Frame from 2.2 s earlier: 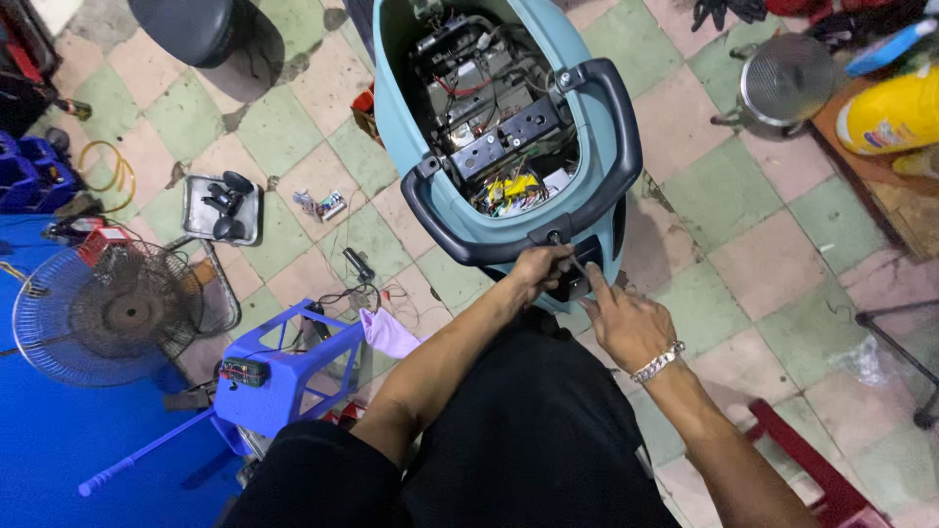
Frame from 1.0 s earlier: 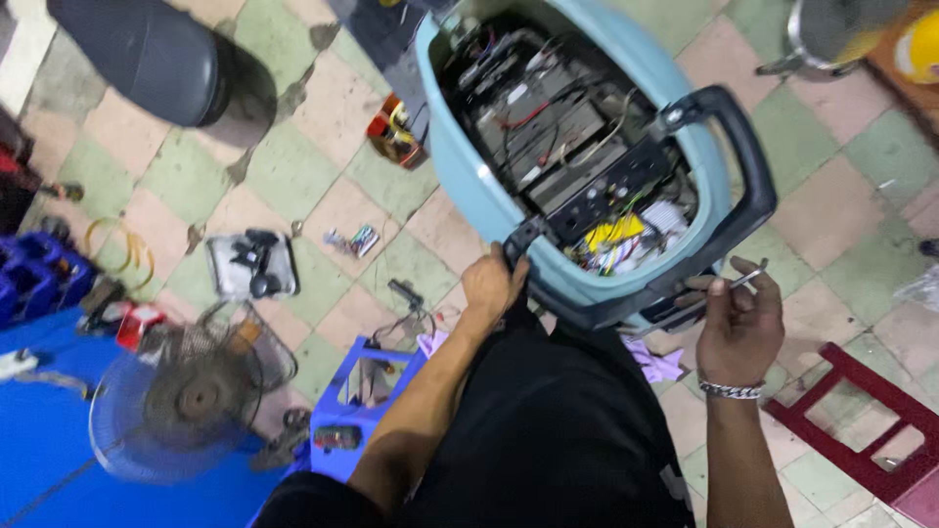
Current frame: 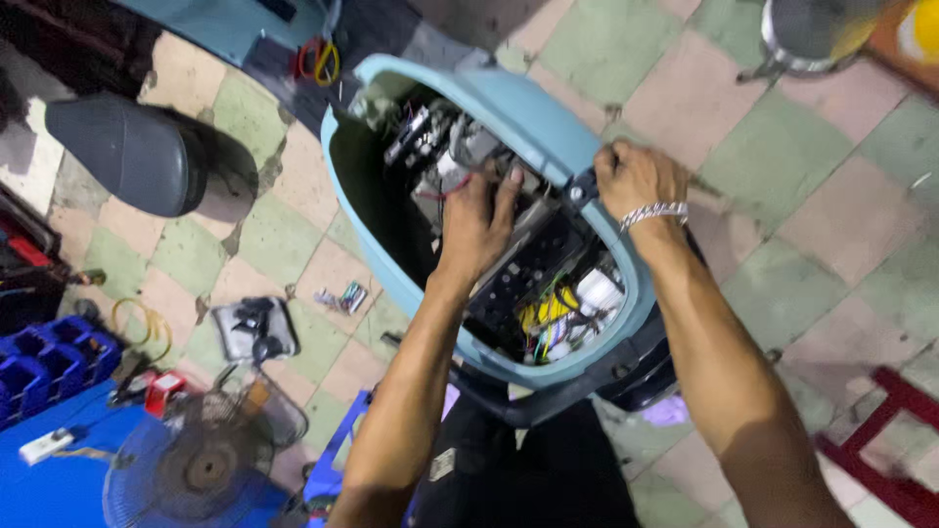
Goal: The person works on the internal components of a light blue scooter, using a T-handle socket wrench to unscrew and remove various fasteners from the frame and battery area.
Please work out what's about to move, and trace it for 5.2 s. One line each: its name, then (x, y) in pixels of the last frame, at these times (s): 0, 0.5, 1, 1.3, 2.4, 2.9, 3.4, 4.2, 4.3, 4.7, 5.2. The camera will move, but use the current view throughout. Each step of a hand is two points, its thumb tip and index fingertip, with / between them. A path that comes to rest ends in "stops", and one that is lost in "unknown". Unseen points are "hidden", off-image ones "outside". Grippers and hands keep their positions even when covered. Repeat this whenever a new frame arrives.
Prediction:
metal socket wrench: (581, 180) (520, 146) (574, 200) (550, 185) hidden (572, 179) (594, 221) (642, 311) (605, 358) (482, 417) (440, 423)
left hand: (518, 169)/(507, 181) (560, 186)/(551, 178) (571, 213)/(556, 199) (553, 204)/(547, 201) (548, 203)/(541, 198) (577, 204)/(570, 194) (544, 211)/(541, 202) (466, 279)/(463, 271) (439, 323)/(446, 320) (426, 349)/(443, 347) (414, 346)/(427, 346)
right hand: (607, 146)/(617, 157) (593, 151)/(601, 153) (591, 215)/(570, 170) (559, 204)/(574, 190) (539, 173)/(540, 136) (583, 179)/(591, 153) (559, 225)/(539, 180) (652, 297)/(641, 294) (632, 363)/(621, 356) (517, 476)/(508, 464) (447, 491)/(442, 478)

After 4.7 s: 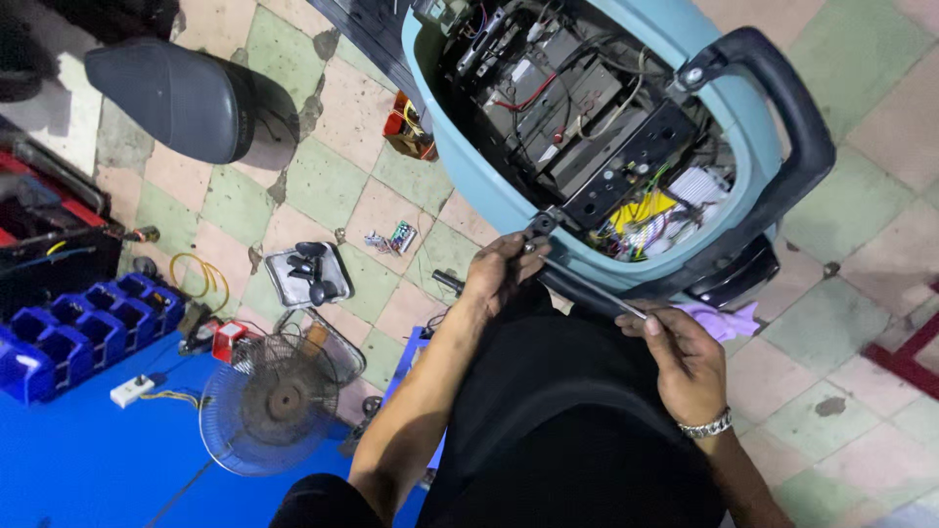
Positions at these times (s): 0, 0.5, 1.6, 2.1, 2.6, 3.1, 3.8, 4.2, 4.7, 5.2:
metal socket wrench: (590, 285) (544, 297) (522, 288) (547, 317) (621, 163) (565, 118) (565, 128) (569, 126) (565, 126) (542, 125)
small silver bolt: hidden hidden hidden hidden hidden hidden (518, 200) (522, 195) (526, 190) (531, 184)
left hand: (514, 236)/(530, 234) (502, 233)/(513, 234) (522, 240)/(524, 236) (507, 234)/(504, 220) (496, 220)/(497, 221) (493, 210)/(493, 199) (518, 207)/(513, 194) (538, 202)/(530, 184) (539, 212)/(536, 186) (539, 194)/(524, 185)
right hand: (649, 319)/(634, 313) (572, 346)/(561, 339) (504, 332)/(511, 327) (569, 309)/(578, 315) (487, 157)/(512, 139) (467, 147)/(484, 128) (471, 150)/(487, 130) (471, 147)/(486, 129) (468, 147)/(483, 128) (521, 116)/(536, 116)

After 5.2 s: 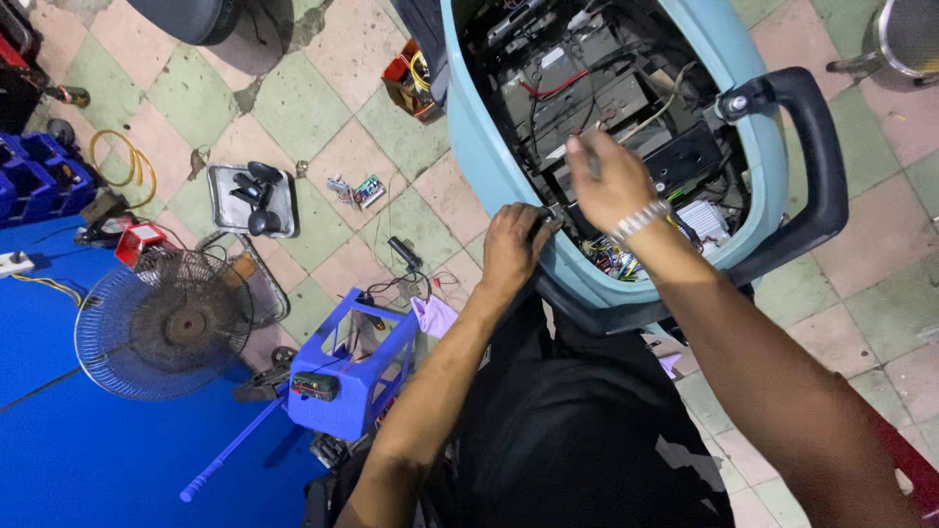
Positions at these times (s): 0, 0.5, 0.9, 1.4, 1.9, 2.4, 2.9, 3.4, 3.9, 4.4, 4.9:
metal socket wrench: (590, 158) (596, 201) (570, 214) (572, 232) (569, 222) (550, 261) (571, 216) (558, 231) (563, 273) (563, 246) (571, 231)
small silver bolt: (553, 214) (563, 206) hidden hidden hidden hidden hidden (536, 233) (523, 255) (534, 249) (550, 236)
left hand: (558, 227)/(545, 212) (558, 223)/(548, 212) (570, 225)/(563, 211) (563, 227)/(572, 209) (572, 233)/(572, 212) (562, 232)/(575, 201) (539, 208)/(554, 179) (540, 215)/(518, 183) (545, 224)/(541, 231) (550, 225)/(546, 230) (554, 228)/(549, 230)
right hand: (574, 143)/(586, 146) (666, 169)/(614, 195) (591, 204)/(578, 229) (554, 268)/(552, 230) (548, 249)/(567, 248) (540, 289)/(526, 250) (574, 186)/(561, 227) (558, 253)/(549, 214) (545, 290)/(550, 259) (578, 216)/(557, 240) (579, 245)/(586, 228)

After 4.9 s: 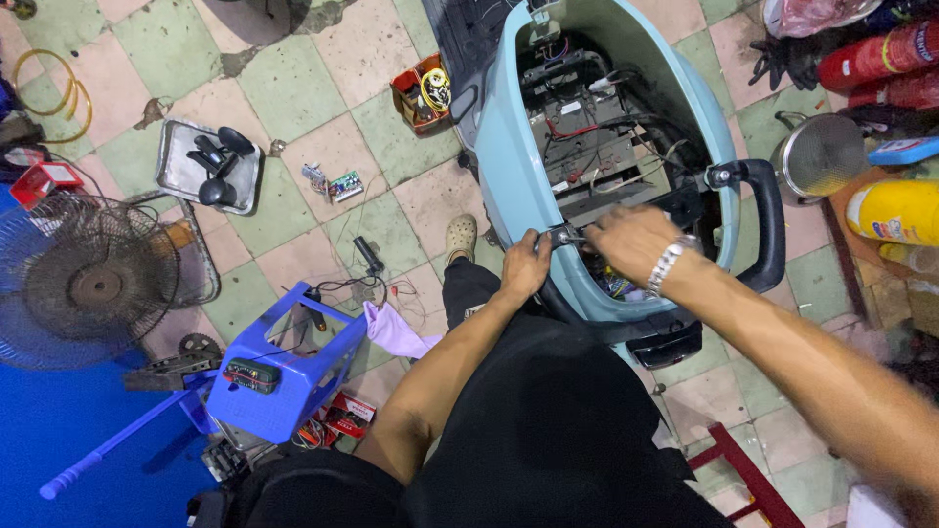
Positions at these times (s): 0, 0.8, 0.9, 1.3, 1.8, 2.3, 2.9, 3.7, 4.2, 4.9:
metal socket wrench: (584, 235) (602, 231) (610, 228) (642, 217) (611, 269) (603, 249) (607, 248) (605, 248) (611, 241) (624, 238)
small silver bolt: (563, 236) (565, 242) (565, 242) (565, 242) (579, 246) (577, 227) (578, 228) (585, 233) (593, 230) hidden
left hand: (548, 236)/(539, 239) (552, 239)/(544, 246) (552, 239)/(543, 246) (553, 240)/(545, 244) (562, 244)/(558, 251) (564, 232)/(559, 239) (566, 233)/(561, 240) (580, 235)/(573, 241) (582, 236)/(576, 240) (609, 248)/(606, 231)
right hand: (590, 247)/(596, 235) (615, 245)/(608, 226) (618, 228)/(615, 209) (641, 227)/(649, 223) (633, 287)/(631, 277) (625, 269)/(614, 253) (625, 264)/(618, 248) (632, 276)/(635, 267) (627, 274)/(635, 275) (634, 233)/(631, 239)

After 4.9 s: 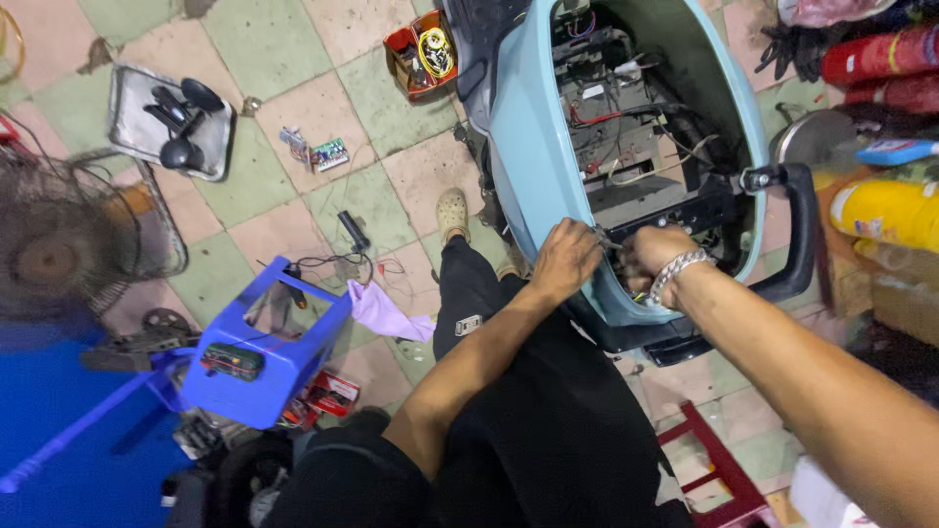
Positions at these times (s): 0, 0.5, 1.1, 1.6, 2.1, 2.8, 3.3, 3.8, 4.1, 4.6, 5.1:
metal socket wrench: (616, 248) (602, 261) (606, 211) (584, 211) (555, 196) (584, 198) (609, 199) (611, 149) (631, 181) (646, 128) (579, 94)
left hand: (599, 255)/(598, 238) (586, 260)/(587, 240) (580, 232)/(593, 216) (567, 216)/(567, 206) (552, 210)/(557, 200) (558, 225)/(559, 207) (624, 240)/(618, 211) (639, 140)/(612, 138) (610, 180)/(614, 168) (602, 172)/(598, 164) (601, 161)/(586, 161)
right hand: (627, 243)/(624, 249) (598, 283)/(611, 254) (641, 210)/(624, 186) (617, 232)/(583, 212) (569, 230)/(587, 194) (581, 227)/(584, 186) (605, 195)/(596, 190) (618, 189)/(617, 170) (665, 206)/(656, 188) (651, 132)/(646, 128) (586, 89)/(583, 86)

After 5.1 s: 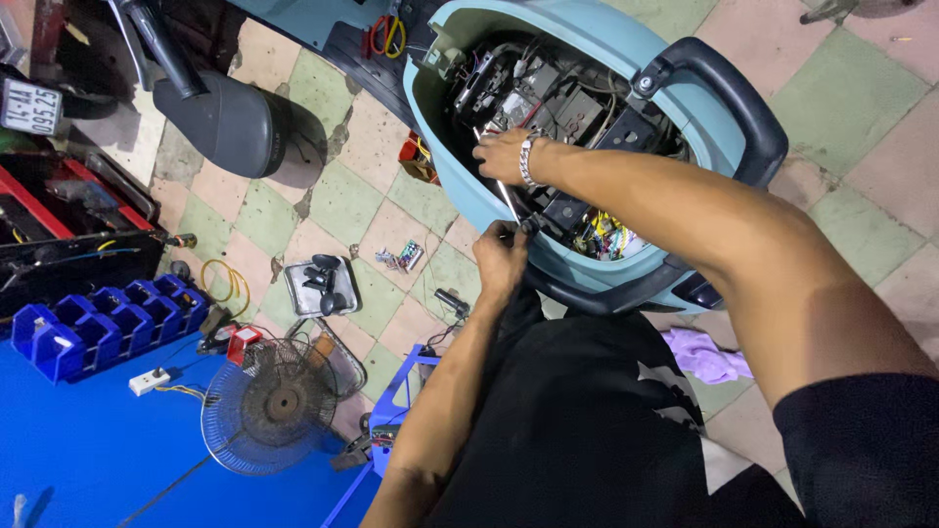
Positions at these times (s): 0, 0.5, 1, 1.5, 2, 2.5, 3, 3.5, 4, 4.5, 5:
metal socket wrench: (497, 179) (541, 189) (529, 288) (469, 249) (483, 266) (499, 285) (467, 210) (484, 229) (503, 249) (470, 194) (564, 174)
small silver bolt: hidden hidden (513, 240) (519, 243) (519, 243) (518, 242) (517, 233) (517, 223) (516, 213) (521, 213) (525, 213)
left hand: (525, 227)/(518, 231) (531, 237)/(523, 240) (487, 267)/(485, 262) (424, 244)/(422, 261) (603, 178)/(598, 178) (481, 350)/(490, 324) (420, 198)/(426, 194) (644, 210)/(645, 209) (482, 316)/(494, 309) (425, 175)/(428, 172) (610, 132)/(612, 126)
right hand: (498, 174)/(497, 171) (554, 191)/(544, 164) (538, 340)/(545, 342) (425, 273)/(442, 263) (495, 328)/(506, 319) (535, 355)/(535, 344) (497, 253)/(514, 220) (533, 279)/(541, 267) (561, 270)/(568, 258) (519, 230)/(518, 213) (549, 263)/(560, 252)

